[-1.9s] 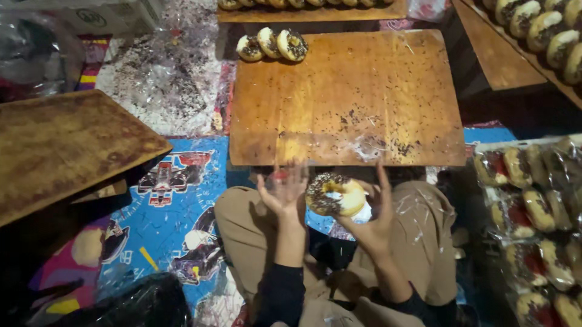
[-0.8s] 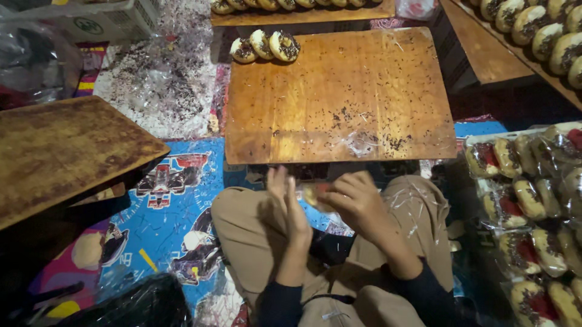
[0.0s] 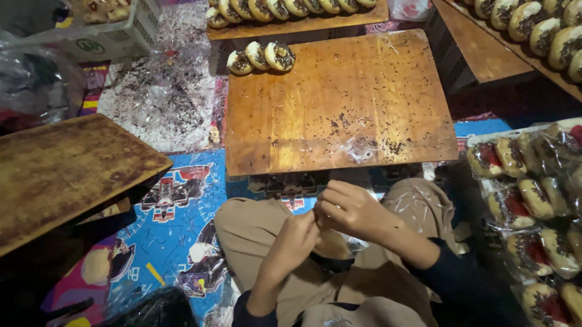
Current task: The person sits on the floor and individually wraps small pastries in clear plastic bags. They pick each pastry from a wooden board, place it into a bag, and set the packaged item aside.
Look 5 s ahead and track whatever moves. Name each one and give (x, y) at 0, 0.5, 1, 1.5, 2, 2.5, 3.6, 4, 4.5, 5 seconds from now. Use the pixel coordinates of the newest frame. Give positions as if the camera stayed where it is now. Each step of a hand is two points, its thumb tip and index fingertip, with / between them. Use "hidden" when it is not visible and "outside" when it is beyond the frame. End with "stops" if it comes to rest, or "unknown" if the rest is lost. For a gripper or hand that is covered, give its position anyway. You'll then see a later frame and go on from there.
chocolate sprinkle donut: (332, 243) (321, 251) (264, 210) (302, 214) (275, 236) (277, 222) (304, 195) stops
clear plastic bag with red logo: (336, 242) (327, 250) (264, 208) (302, 214) (276, 235) (278, 222) (304, 195) stops
clear plastic bag with red logo: hidden hidden hidden hidden hidden hidden hidden (346, 198) (363, 160) (267, 139)
left hand: (316, 221)/(314, 222) (313, 228)/(309, 230) (249, 210)/(258, 199) (269, 223)/(260, 207) (247, 209)/(251, 212) (251, 210)/(250, 206) (293, 189)/(288, 194) (327, 200)/(312, 191) (372, 195)/(377, 176) (249, 144)/(246, 129)
right hand: (322, 218)/(320, 206) (319, 229)/(310, 213) (406, 194)/(402, 187) (296, 220)/(303, 188) (291, 196)/(291, 204) (287, 183)/(287, 189) (353, 187)/(354, 182) (353, 191)/(351, 189) (366, 198)/(365, 181) (272, 172)/(260, 139)

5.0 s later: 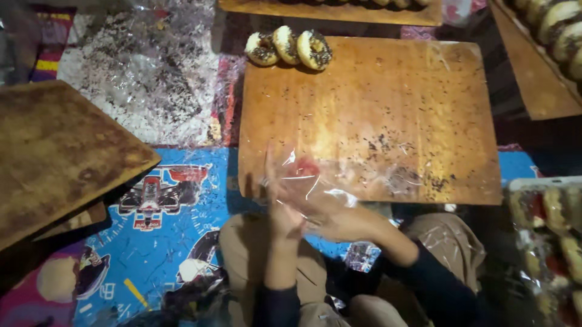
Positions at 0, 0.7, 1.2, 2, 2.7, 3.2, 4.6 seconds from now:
chocolate sprinkle donut: (315, 50) (337, 110) (346, 140) (354, 282) (371, 299) outside (304, 291)
clear plastic bag with red logo: (304, 176) (222, 229) (264, 213) (319, 241) (363, 284) outside (303, 281)
left hand: (283, 186)/(277, 160) (208, 223)/(213, 217) (242, 219)/(255, 205) (321, 283)/(315, 237) (351, 273)/(341, 247) (375, 308)/(367, 308) (272, 270)/(278, 273)
right hand: (304, 216)/(293, 172) (368, 118)/(359, 92) (344, 161)/(385, 109) (360, 322)/(431, 255) (385, 314)/(384, 306) outside/(402, 324) (324, 245)/(321, 257)

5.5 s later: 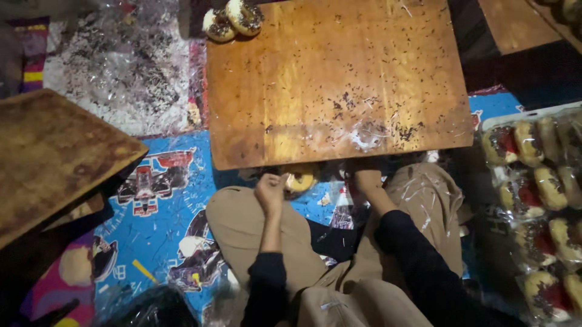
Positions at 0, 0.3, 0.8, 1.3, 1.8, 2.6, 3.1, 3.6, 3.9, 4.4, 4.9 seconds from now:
chocolate sprinkle donut: (244, 16) (244, 16) (244, 16) (244, 16) (292, 58) (292, 201) (292, 214) (302, 199) (318, 230) (355, 281) (295, 243)
clear plastic bag with red logo: hidden hidden (363, 171) (196, 159) (193, 190) (246, 179) (267, 203) (296, 195) (320, 226) (362, 274) (295, 240)
left hand: (282, 178)/(275, 185) (316, 186)/(301, 177) (380, 200)/(386, 191) (180, 159)/(186, 155) (176, 185)/(179, 172) (223, 188)/(233, 165) (272, 222)/(282, 174) (288, 200)/(291, 178) (285, 198)/(267, 180) (338, 241)/(343, 239) (283, 236)/(290, 216)
right hand: (351, 171)/(353, 166) (349, 162)/(351, 157) (370, 198)/(365, 181) (233, 98)/(237, 81) (309, 64)/(299, 46) (296, 219)/(330, 164) (309, 233)/(351, 180) (317, 232)/(357, 197) (333, 237)/(335, 234) (342, 247)/(339, 236) (401, 203)/(407, 184)

